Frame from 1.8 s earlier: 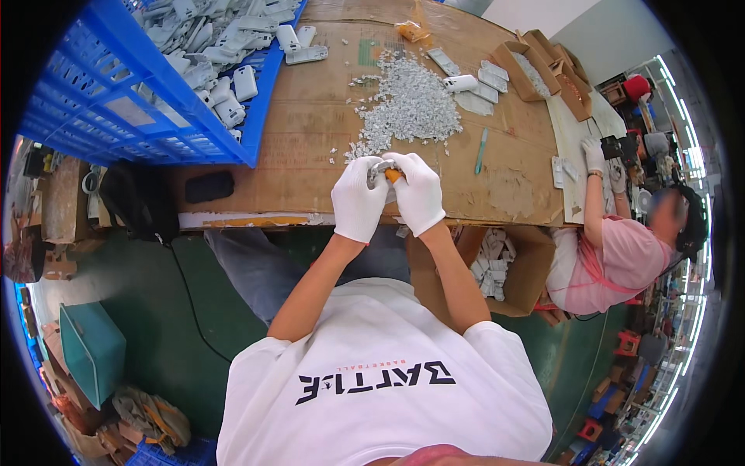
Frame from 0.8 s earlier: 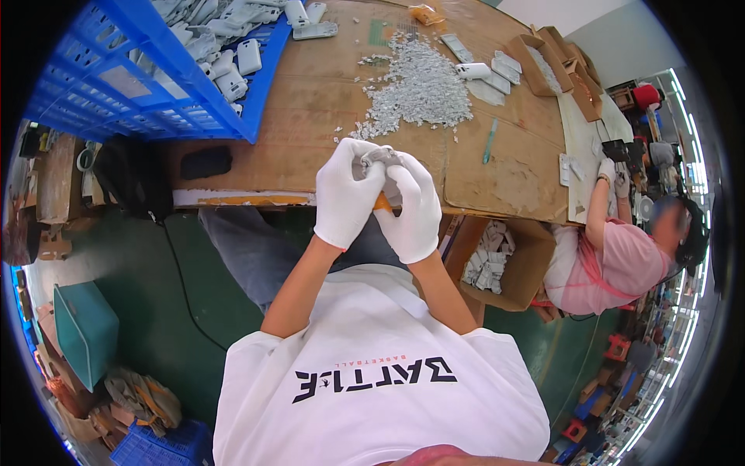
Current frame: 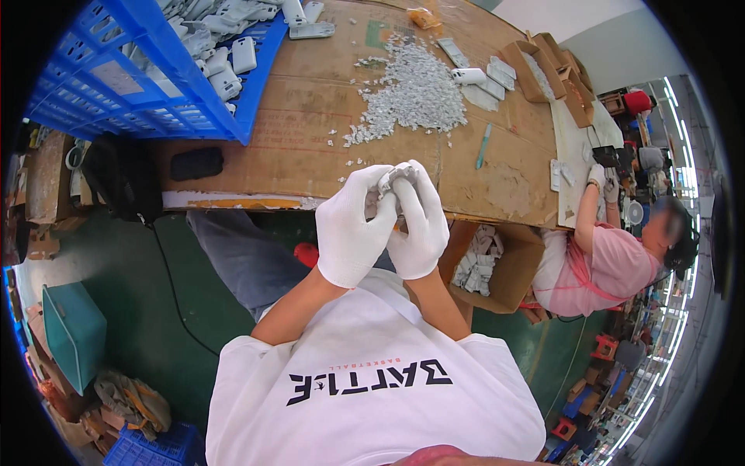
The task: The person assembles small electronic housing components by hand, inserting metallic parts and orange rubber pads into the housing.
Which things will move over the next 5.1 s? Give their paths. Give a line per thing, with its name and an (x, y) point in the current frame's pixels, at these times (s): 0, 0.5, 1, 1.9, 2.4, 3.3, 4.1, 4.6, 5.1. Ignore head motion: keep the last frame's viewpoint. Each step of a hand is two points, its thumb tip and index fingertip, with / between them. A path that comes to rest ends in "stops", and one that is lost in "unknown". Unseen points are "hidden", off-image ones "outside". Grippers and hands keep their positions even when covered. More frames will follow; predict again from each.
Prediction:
white plastic housing: (393, 181) (394, 173) (403, 166) (548, 156) (548, 156) (548, 156) (548, 156) hidden hidden
white plastic housing: (312, 30) (312, 30) (312, 30) (310, 71) (341, 136) (373, 157) (393, 162) (402, 163) (408, 149)
left hand: (386, 193)/(386, 167) (383, 193)/(385, 161) (401, 182)/(402, 152) (312, 82)/(301, 76) (333, 131)/(313, 99) (371, 159)/(377, 144) (379, 147)/(377, 139) (394, 174)/(396, 147) (397, 164)/(400, 139)
right hand: (382, 201)/(396, 177) (380, 204)/(387, 176) (392, 190)/(404, 160) (450, 157)/(445, 146) (429, 152)/(429, 143) (388, 157)/(384, 140) (386, 187)/(413, 139) (379, 190)/(398, 158) (384, 182)/(401, 147)

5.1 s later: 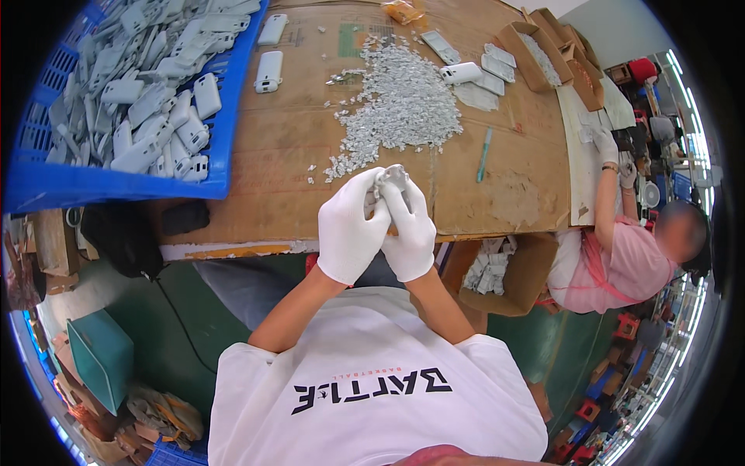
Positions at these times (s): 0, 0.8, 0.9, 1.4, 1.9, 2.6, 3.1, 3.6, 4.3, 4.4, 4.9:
white plastic housing: (389, 184) (437, 192) (478, 175) (560, 155) stops
white plastic housing: (269, 71) (269, 71) (269, 71) (262, 59) (281, 122) (346, 184) (358, 183) (356, 196) (376, 200) (372, 195) (391, 197)
left hand: (381, 199)/(380, 171) (419, 207)/(428, 173) (385, 169)/(390, 141) (278, 58)/(265, 60) (273, 112)/(271, 104) (345, 187)/(339, 154) (352, 190)/(348, 160) (355, 189)/(356, 178) (364, 180)/(359, 172) (364, 182)/(362, 174) (387, 205)/(388, 174)
right hand: (372, 213)/(383, 178) (412, 216)/(428, 190) (460, 196)/(475, 172) (470, 156)/(463, 145) (437, 161)/(439, 157) (357, 174)/(357, 167) (366, 172)/(363, 157) (373, 190)/(360, 166) (374, 219)/(390, 180) (370, 223)/(385, 189) (381, 223)/(391, 190)

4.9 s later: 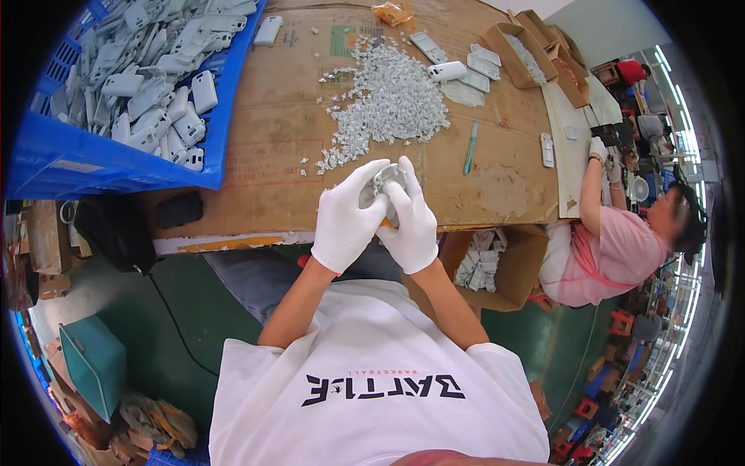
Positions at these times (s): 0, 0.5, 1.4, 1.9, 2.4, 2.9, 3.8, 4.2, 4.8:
white plastic housing: (385, 186) (358, 185) (523, 140) (541, 156) stops
white plastic housing: (268, 30) (268, 30) (268, 30) (271, 28) (331, 125) (342, 153) (362, 155) (367, 162) (369, 162)
left hand: (381, 195)/(382, 165) (356, 196)/(358, 158) (306, 53)/(298, 37) (274, 22)/(265, 32) (324, 132)/(325, 109) (350, 160)/(340, 136) (353, 154)/(352, 146) (353, 153)/(348, 147) (354, 181)/(356, 146)
right hand: (375, 216)/(385, 180) (355, 213)/(361, 181) (509, 151)/(522, 142) (409, 159)/(408, 147) (412, 147)/(411, 139) (358, 153)/(362, 143) (372, 163)/(369, 143) (364, 191)/(379, 147) (361, 203)/(358, 164)

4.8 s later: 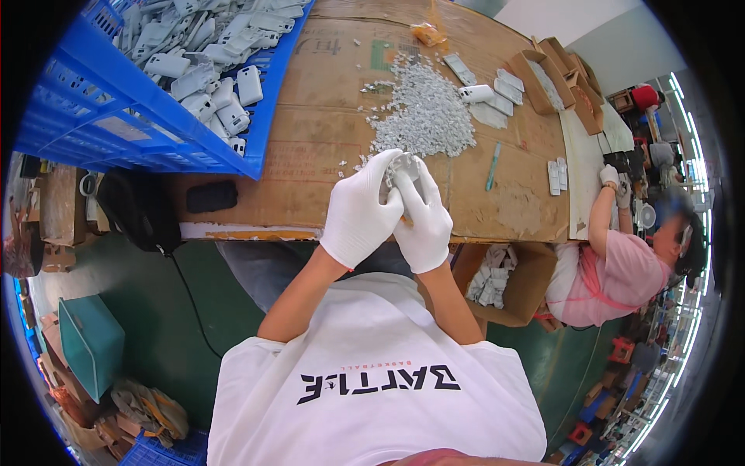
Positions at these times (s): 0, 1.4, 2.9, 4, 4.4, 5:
white plastic housing: (402, 171) (562, 175) stops
white plastic housing: hidden hidden (368, 191) (379, 197) (391, 193) (388, 190)
left hand: (394, 185)/(399, 154) (290, 94)/(290, 88) (357, 197)/(357, 160) (375, 198)/(379, 178) (380, 188)/(382, 179) (385, 203)/(382, 171)
right hand: (395, 207)/(398, 171) (410, 163)/(416, 159) (432, 182)/(426, 172) (392, 194)/(387, 181) (398, 202)/(396, 180) (379, 218)/(390, 186)

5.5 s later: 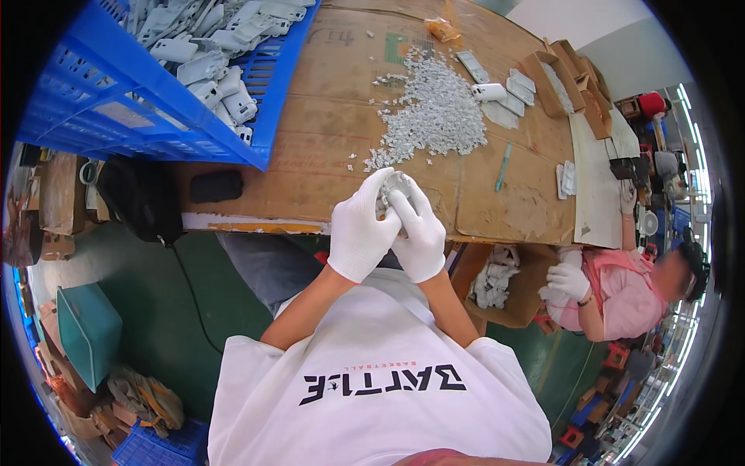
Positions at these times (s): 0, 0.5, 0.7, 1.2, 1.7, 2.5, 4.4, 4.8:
white plastic housing: (395, 191) (397, 195) (420, 195) (546, 178) (576, 184) stops
white plastic housing: hidden hidden hidden hidden hidden hidden (388, 193) (410, 175)
left hand: (392, 205)/(390, 170) (393, 212)/(392, 175) (397, 213)/(400, 172) outside outside (238, 73)/(224, 83) (385, 189)/(393, 159) (409, 179)/(409, 153)
right hand: (383, 220)/(392, 191) (384, 223)/(393, 197) (400, 218)/(410, 191) (534, 183)/(547, 175) (519, 165)/(532, 149) (418, 169)/(421, 166) (442, 167)/(438, 163) (416, 178)/(415, 169)

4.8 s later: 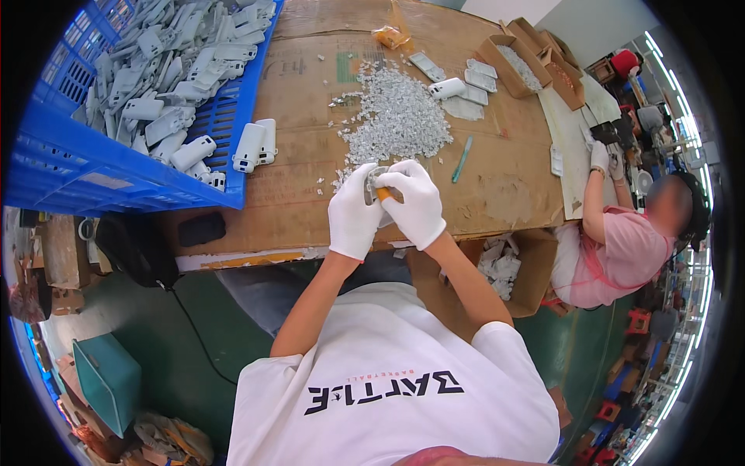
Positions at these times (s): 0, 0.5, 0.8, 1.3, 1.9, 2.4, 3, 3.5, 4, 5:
white plastic housing: (377, 189) (378, 187) (382, 189) (380, 186) (377, 188) (363, 178) (376, 185) (371, 188) (377, 198) (558, 148)
left hand: (379, 193)/(373, 167) (378, 192)/(375, 171) (380, 191)/(379, 171) (381, 188)/(379, 172) (372, 188)/(371, 178) (361, 172)/(356, 161) (371, 204)/(366, 167) (365, 204)/(360, 169) (373, 213)/(366, 177) (257, 146)/(245, 133)
right hand: (384, 190)/(380, 182) (381, 183)/(381, 172) (387, 184)/(381, 172) (391, 183)/(385, 170) (387, 190)/(380, 175) (365, 213)/(370, 174) (366, 220)/(370, 188) (359, 223)/(364, 190) (367, 227)/(379, 199) (540, 145)/(549, 137)

